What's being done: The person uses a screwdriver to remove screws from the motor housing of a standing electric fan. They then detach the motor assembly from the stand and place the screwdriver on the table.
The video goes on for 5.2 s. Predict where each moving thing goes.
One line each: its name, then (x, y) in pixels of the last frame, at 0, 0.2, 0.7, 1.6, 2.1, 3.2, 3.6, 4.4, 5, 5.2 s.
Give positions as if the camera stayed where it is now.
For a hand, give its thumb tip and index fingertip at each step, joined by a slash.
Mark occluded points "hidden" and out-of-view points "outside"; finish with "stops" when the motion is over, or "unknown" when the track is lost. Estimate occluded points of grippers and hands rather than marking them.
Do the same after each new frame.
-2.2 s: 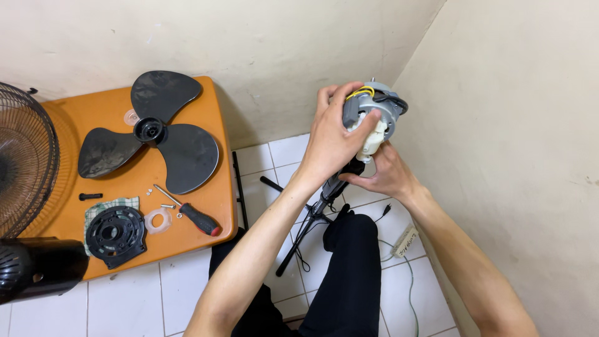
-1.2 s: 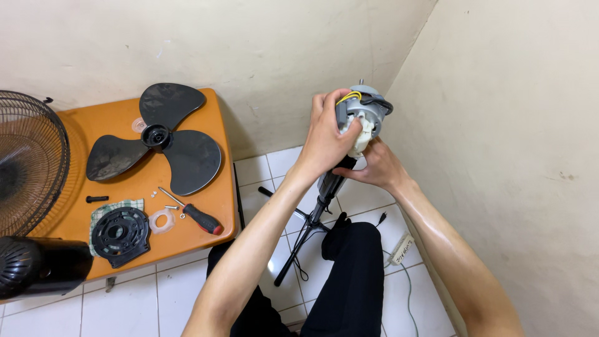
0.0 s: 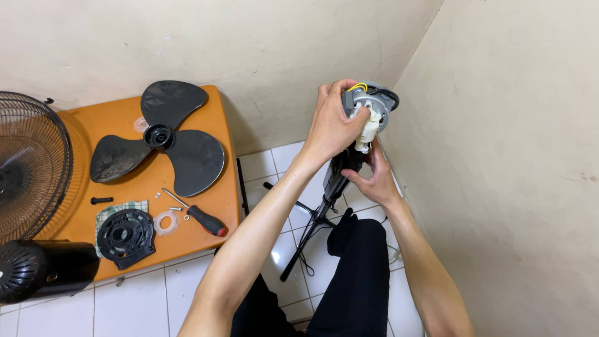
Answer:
left hand: (364, 110)/(353, 83) (362, 111)/(351, 82) (361, 111)/(351, 84) (361, 123)/(351, 89) (357, 132)/(346, 98) (360, 114)/(350, 81) (356, 137)/(347, 101) (361, 105)/(350, 77) (361, 113)/(349, 80) (359, 139)/(347, 103)
right hand: (342, 173)/(368, 129) (341, 172)/(368, 128) (343, 175)/(354, 144) (341, 169)/(354, 136) (343, 167)/(353, 136) (340, 168)/(355, 141) (343, 166)/(352, 140) (340, 166)/(350, 146) (340, 169)/(359, 140) (343, 165)/(358, 137)

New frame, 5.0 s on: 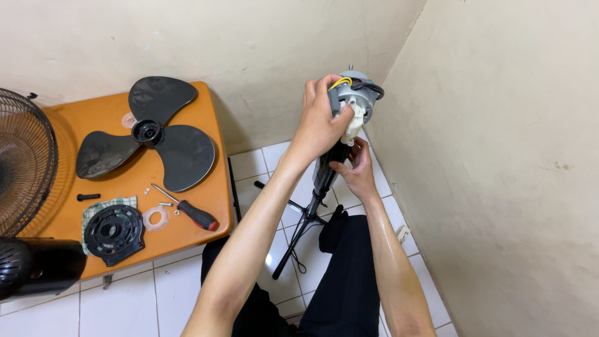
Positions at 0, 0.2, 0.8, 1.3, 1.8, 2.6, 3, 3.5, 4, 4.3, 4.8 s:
grey fan motor assembly: (353, 102) (352, 115) (349, 122) (348, 123) (354, 111) (354, 110) (357, 109) (356, 108) (354, 118) (351, 126) (347, 141)
left hand: (347, 108)/(336, 77) (346, 133)/(334, 98) (341, 141)/(330, 107) (342, 146)/(328, 112) (348, 126)/(335, 91) (356, 125)/(339, 89) (355, 121)/(342, 91) (354, 115)/(344, 87) (346, 138)/(338, 106) (346, 147)/(336, 113) (339, 172)/(328, 139)
right hand: (330, 165)/(347, 137) (332, 161)/(346, 134) (335, 163)/(342, 141) (336, 161)/(341, 143) (333, 160)/(343, 139) (337, 163)/(366, 125) (373, 137)/(390, 96) (373, 118)/(385, 99) (368, 137)/(383, 112) (347, 160)/(366, 132) (341, 166)/(342, 153)

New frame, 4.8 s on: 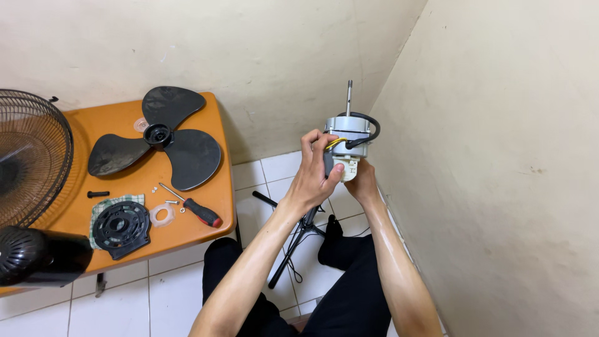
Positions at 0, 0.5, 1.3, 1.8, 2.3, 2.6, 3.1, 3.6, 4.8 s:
grey fan motor assembly: (347, 141) (350, 120) (350, 114) (351, 115) (352, 116) (352, 114) (351, 114) (353, 108) (367, 120)
left hand: (341, 166)/(331, 137) (345, 131)/(336, 105) (346, 121)/(336, 97) (349, 121)/(339, 100) (334, 110)/(342, 99) (334, 108)/(340, 97) (334, 107)/(341, 97) (333, 98)/(342, 85) (337, 157)/(337, 134)
right hand: (340, 168)/(341, 155) (334, 163)/(351, 143) (332, 164)/(345, 145) (323, 159)/(347, 154) (325, 154)/(347, 155) (335, 156)/(356, 142) (337, 149)/(347, 131) (337, 143)/(341, 129) (352, 150)/(355, 139)

